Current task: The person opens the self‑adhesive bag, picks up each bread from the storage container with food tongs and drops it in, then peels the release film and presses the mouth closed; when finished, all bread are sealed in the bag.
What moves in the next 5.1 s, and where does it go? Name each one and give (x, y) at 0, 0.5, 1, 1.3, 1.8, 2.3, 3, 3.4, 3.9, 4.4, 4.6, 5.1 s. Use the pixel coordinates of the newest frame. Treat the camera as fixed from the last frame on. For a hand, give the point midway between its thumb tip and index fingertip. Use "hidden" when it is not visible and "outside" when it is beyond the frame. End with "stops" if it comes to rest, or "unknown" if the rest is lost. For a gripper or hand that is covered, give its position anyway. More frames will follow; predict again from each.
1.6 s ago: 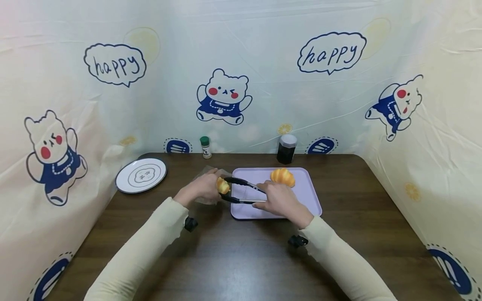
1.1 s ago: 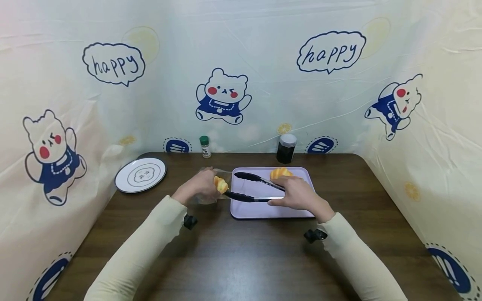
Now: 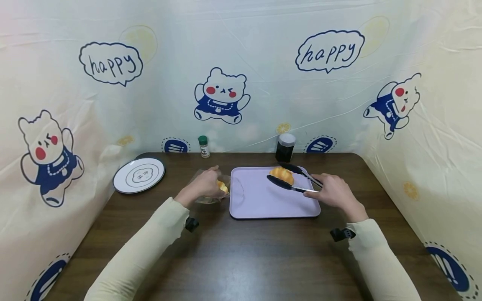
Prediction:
black-tipped metal tongs: (298, 181) (306, 183) (305, 184) (305, 185) (292, 187) (278, 194) (279, 190) (270, 195) (265, 195) (259, 194) (260, 192) (262, 190)
golden croissant: (221, 186) (222, 189) (221, 189) (221, 189) (221, 189) (221, 190) (221, 190) (221, 190) (221, 189) (214, 194) (212, 196) (204, 200)
golden croissant: (282, 176) (282, 176) (281, 176) (279, 176) (263, 177) (244, 186) (249, 185) (237, 189) (238, 190) (235, 189) (237, 185) (238, 184)
right hand: (302, 186) (310, 188) (309, 190) (309, 191) (297, 192) (284, 197) (286, 194) (276, 198) (273, 199) (267, 199) stops

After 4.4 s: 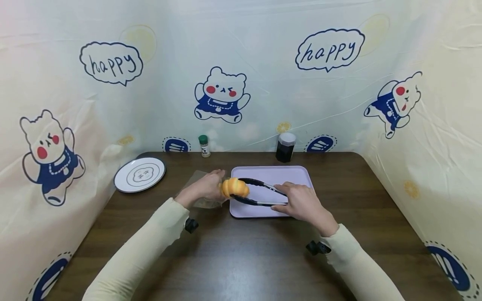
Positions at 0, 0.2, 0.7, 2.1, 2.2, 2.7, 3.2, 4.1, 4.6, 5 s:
golden croissant: (215, 193) (212, 195) (205, 199) (205, 201) hidden hidden hidden hidden hidden hidden
right hand: (267, 198) (267, 196) (268, 195) (258, 197) (259, 197) (263, 198) (264, 199) (261, 195) (256, 197) (255, 197)

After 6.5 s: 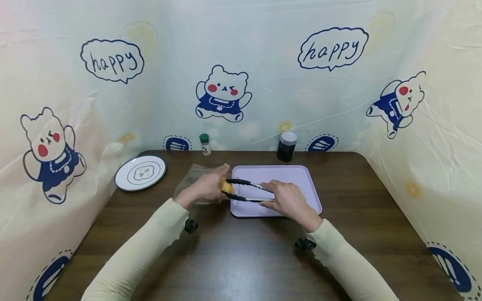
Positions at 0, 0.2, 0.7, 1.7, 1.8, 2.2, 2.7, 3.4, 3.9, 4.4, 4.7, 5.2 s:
black-tipped metal tongs: (248, 191) (246, 191) (247, 189) (244, 188) (245, 188) (242, 188) (242, 187) (247, 186) (255, 184) (282, 175) (306, 167) (327, 173)
right hand: (254, 195) (252, 194) (250, 192) (245, 192) (245, 192) (242, 191) (243, 190) (252, 190) (260, 188) (287, 179) (307, 175) (329, 180)

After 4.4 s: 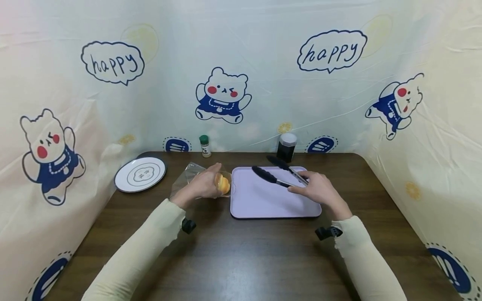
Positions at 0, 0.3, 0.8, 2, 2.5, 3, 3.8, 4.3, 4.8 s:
black-tipped metal tongs: (283, 176) (306, 168) (327, 174) (330, 180) (334, 189) stops
golden croissant: hidden hidden hidden hidden hidden (223, 181) (235, 183) (245, 183) (265, 193)
golden croissant: (223, 184) (223, 184) (222, 184) (219, 181) (223, 173) (237, 170) (248, 169) (252, 163) (256, 169)
clear self-adhesive plastic bag: (200, 181) (201, 180) (201, 181) (205, 180) (214, 174) (228, 174) (239, 176) (249, 173) (261, 181)
left hand: (214, 179) (214, 179) (214, 179) (210, 178) (208, 161) (219, 155) (233, 155) (232, 154) (228, 158)
right hand: (287, 180) (307, 177) (329, 182) (332, 186) (316, 171) (272, 182) (240, 181) (252, 168) (259, 161)

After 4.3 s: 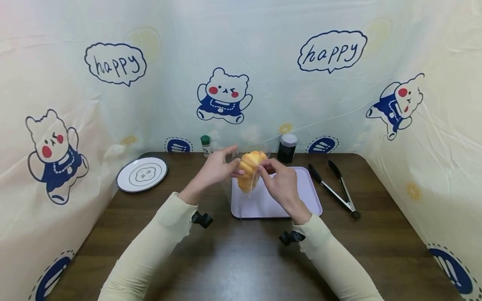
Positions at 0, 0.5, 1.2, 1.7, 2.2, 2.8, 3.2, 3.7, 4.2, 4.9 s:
golden croissant: (246, 182) (266, 192) (263, 189) (266, 188) (264, 186) (252, 181) (251, 181) (246, 180) (236, 185) (239, 192)
golden croissant: (253, 163) (257, 169) (255, 165) (256, 166) (254, 165) (258, 168) (256, 166) (257, 169) (254, 176) (257, 186)
clear self-adhesive plastic bag: (249, 172) (261, 180) (260, 177) (261, 177) (261, 176) (258, 169) (257, 169) (254, 169) (249, 174) (251, 182)
left hand: (233, 153) (229, 158) (234, 159) (236, 161) (234, 160) (235, 153) (229, 147) (235, 147) (238, 150) (246, 158)
right hand: (252, 167) (260, 161) (266, 158) (269, 156) (273, 154) (272, 156) (278, 154) (275, 156) (260, 154) (245, 156)

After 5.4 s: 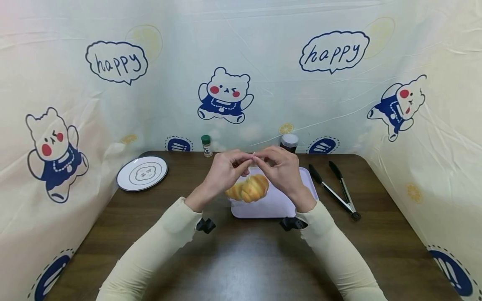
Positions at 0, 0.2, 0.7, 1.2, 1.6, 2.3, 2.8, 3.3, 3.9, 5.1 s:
golden croissant: (237, 191) (238, 192) (238, 193) (236, 194) (238, 194) (236, 193) (237, 192) (238, 187) (237, 183) (235, 178)
golden croissant: (255, 187) (257, 188) (257, 187) (255, 189) (257, 189) (255, 188) (256, 186) (256, 180) (252, 177) (247, 169)
clear self-adhesive plastic bag: (250, 182) (251, 183) (250, 183) (249, 184) (251, 184) (250, 183) (251, 182) (252, 177) (249, 174) (242, 171)
thin clear release film strip: hidden hidden hidden hidden hidden (257, 156) (259, 155) (265, 151) (285, 150) (307, 153)
left hand: (247, 162) (247, 162) (247, 162) (247, 164) (248, 163) (247, 161) (246, 161) (238, 157) (228, 154) (217, 148)
right hand: (247, 158) (246, 158) (247, 158) (247, 159) (249, 157) (252, 154) (257, 150) (272, 145) (297, 143) (330, 147)

